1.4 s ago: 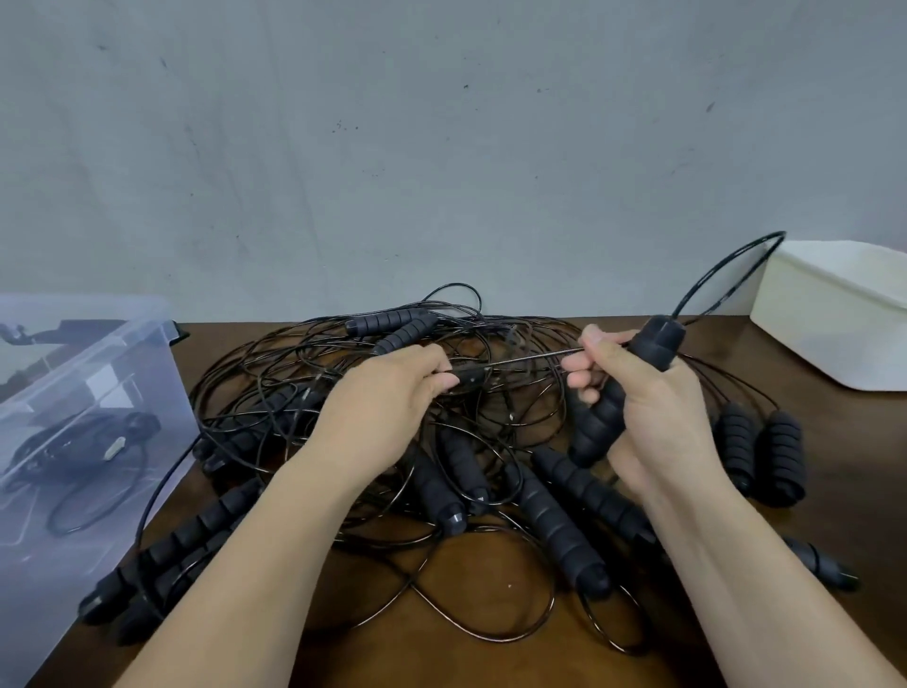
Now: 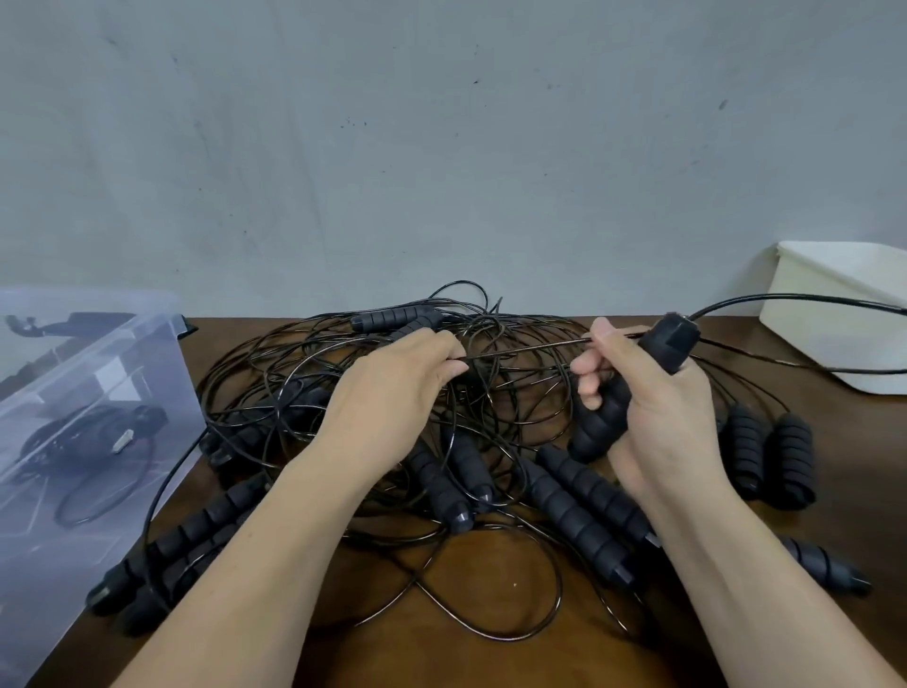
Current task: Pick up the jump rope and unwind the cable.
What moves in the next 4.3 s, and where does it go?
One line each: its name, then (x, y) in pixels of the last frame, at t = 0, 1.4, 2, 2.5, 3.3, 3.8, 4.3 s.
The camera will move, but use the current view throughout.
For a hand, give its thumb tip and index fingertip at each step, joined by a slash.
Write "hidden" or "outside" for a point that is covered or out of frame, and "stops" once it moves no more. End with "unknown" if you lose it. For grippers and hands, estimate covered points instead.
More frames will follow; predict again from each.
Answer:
black jump rope with foam handles: (629, 390) (580, 398) (580, 256) (591, 201) (580, 211) (559, 224) (572, 217)
left hand: (460, 360)/(460, 364) (511, 384)/(516, 382) (461, 251)/(455, 249) (431, 214)/(430, 182) (457, 241)/(438, 224) (514, 237)/(479, 229) (501, 221)/(487, 247)
right hand: (599, 328)/(594, 355) (530, 373)/(528, 382) (536, 196)/(542, 211) (557, 126)/(559, 139) (531, 137)/(538, 154) (499, 166)/(511, 183) (521, 147)/(533, 162)

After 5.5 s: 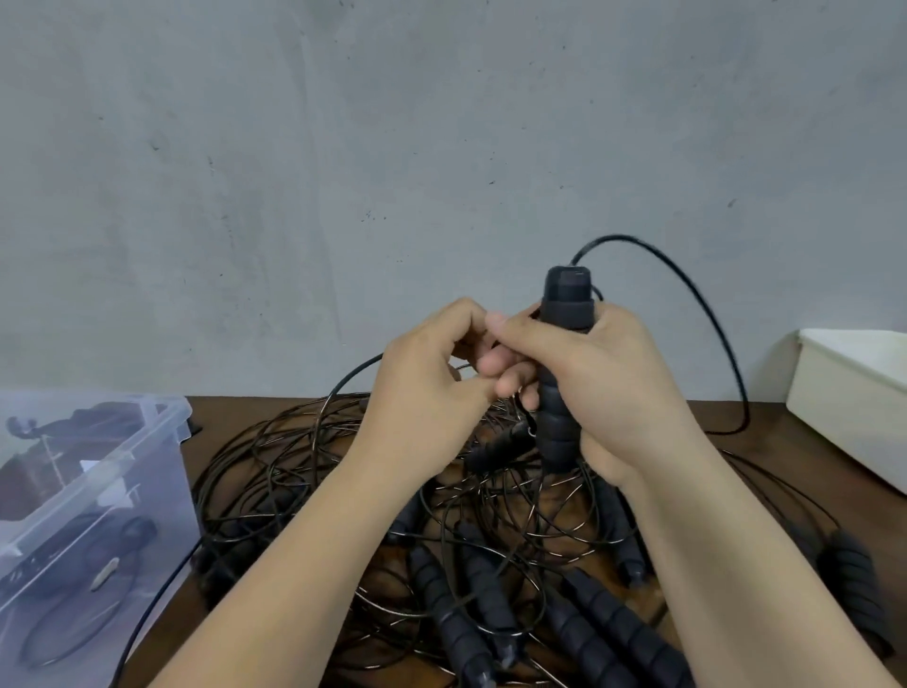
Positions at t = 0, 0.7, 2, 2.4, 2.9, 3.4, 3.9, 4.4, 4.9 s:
black jump rope with foam handles: (561, 369) (691, 314) (613, 348) (644, 336) (652, 328) (630, 334) (627, 334) (641, 328) (618, 342)
left hand: (498, 374)/(497, 364) (491, 381)/(484, 399) (534, 453)/(493, 348) (488, 398)/(453, 390) (489, 347)/(460, 365) (526, 417)/(528, 411) (495, 391)/(507, 381) (427, 338)/(438, 331) (436, 322)/(450, 293)
right hand: (501, 323)/(501, 347) (653, 240)/(646, 264) (556, 290)/(557, 309) (589, 271)/(590, 293) (608, 261)/(607, 284) (584, 267)/(580, 287) (577, 270)/(581, 292) (592, 263)/(596, 285) (555, 293)/(568, 311)

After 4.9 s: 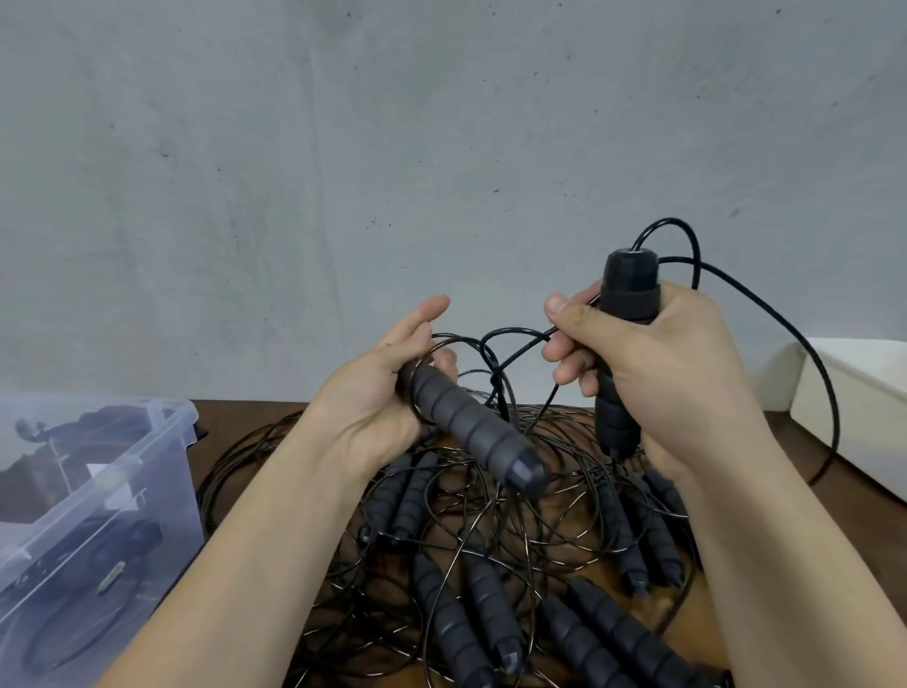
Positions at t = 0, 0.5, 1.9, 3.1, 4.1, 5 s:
black jump rope with foam handles: (622, 352) (640, 342) (620, 353) (620, 354) (622, 350) (594, 372)
left hand: (441, 330)/(455, 302) (435, 324)/(480, 293) (456, 311)/(448, 325) (478, 356)/(462, 348) (468, 314)/(478, 356) (519, 367)/(506, 341)
right hand: (560, 303)/(573, 321) (584, 287)/(590, 306) (557, 307)/(567, 328) (557, 309)/(568, 326) (561, 301)/(575, 320) (524, 330)/(535, 353)

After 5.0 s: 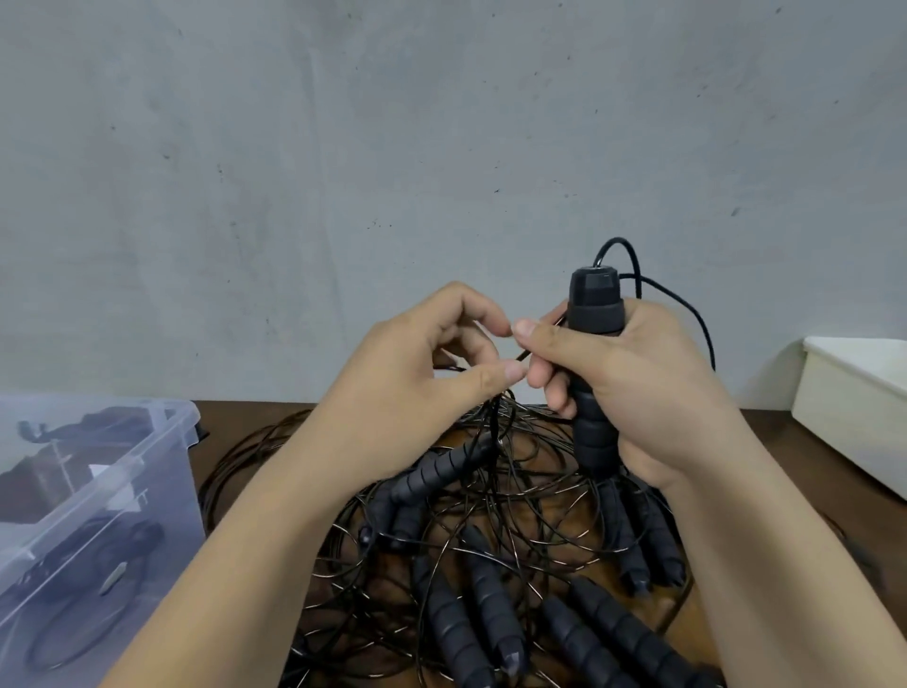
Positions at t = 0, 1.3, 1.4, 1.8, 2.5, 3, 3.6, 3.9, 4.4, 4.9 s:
black jump rope with foam handles: (595, 372) (607, 364) (603, 367) (611, 362) (569, 380) (650, 336) (578, 375) (694, 325) (583, 370) (649, 339)
left hand: (520, 367)/(507, 341) (542, 367)/(525, 365) (540, 366)/(517, 358) (514, 430)/(496, 421) (490, 384)/(482, 390) (455, 400)/(449, 403) (491, 405)/(476, 414) (472, 415)/(455, 419) (483, 382)/(489, 391) (486, 398)/(473, 416)
right hand: (525, 329)/(537, 353) (543, 308)/(559, 334) (537, 314)/(546, 341) (547, 308)/(556, 327) (503, 342)/(512, 354) (602, 280)/(602, 297) (513, 332)/(522, 348) (651, 252)/(654, 271) (511, 328)/(528, 342) (599, 276)/(614, 299)

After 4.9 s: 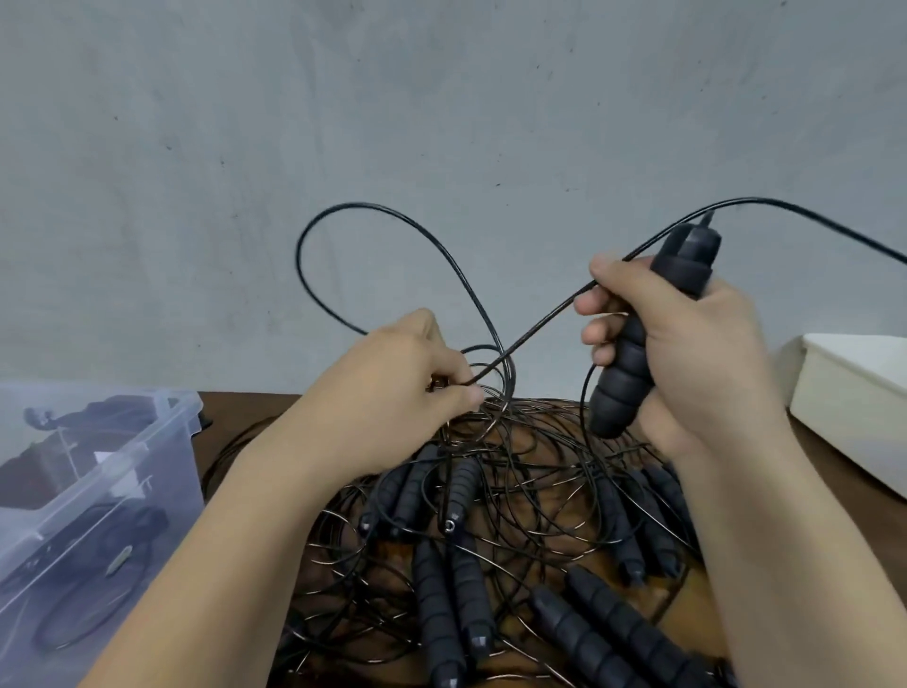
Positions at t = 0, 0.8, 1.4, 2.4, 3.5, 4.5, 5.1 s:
black jump rope with foam handles: (645, 332) (592, 376) (621, 340) (634, 356) (730, 305) (602, 364) (608, 367)
left hand: (484, 389)/(471, 407) (497, 377)/(484, 396) (477, 357)/(471, 370) (396, 327)/(367, 370) (426, 381)/(405, 397) (510, 321)/(524, 314) (506, 353)/(483, 379)
right hand: (597, 269)/(611, 292) (519, 350)/(526, 348) (547, 300)/(562, 298) (554, 289)/(570, 314) (675, 229)/(669, 250) (533, 309)/(532, 332) (533, 318)/(538, 337)

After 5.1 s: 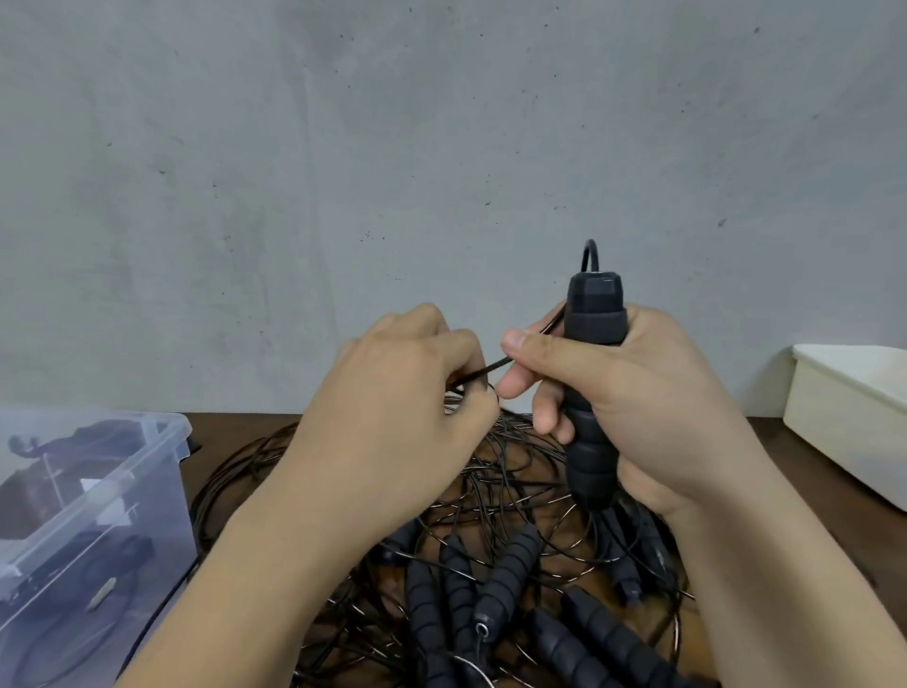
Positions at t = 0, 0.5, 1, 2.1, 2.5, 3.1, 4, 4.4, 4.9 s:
black jump rope with foam handles: (594, 389) (618, 364) (597, 378) (668, 343) (566, 399) (695, 333) (592, 375) (599, 371) (612, 423)
left hand: (493, 376)/(471, 402) (467, 378)/(469, 384) (463, 368)/(441, 407) (461, 390)/(481, 393) (489, 390)/(487, 410) (464, 398)/(455, 411) (462, 372)/(457, 340) (532, 473)/(522, 423) (470, 454)/(498, 451)
right hand: (519, 341)/(525, 359) (549, 307)/(558, 323) (534, 302)/(534, 312) (619, 273)/(639, 292) (492, 345)/(502, 370) (660, 252)/(661, 273) (536, 314)/(553, 326) (553, 305)/(566, 324) (571, 360)/(580, 378)

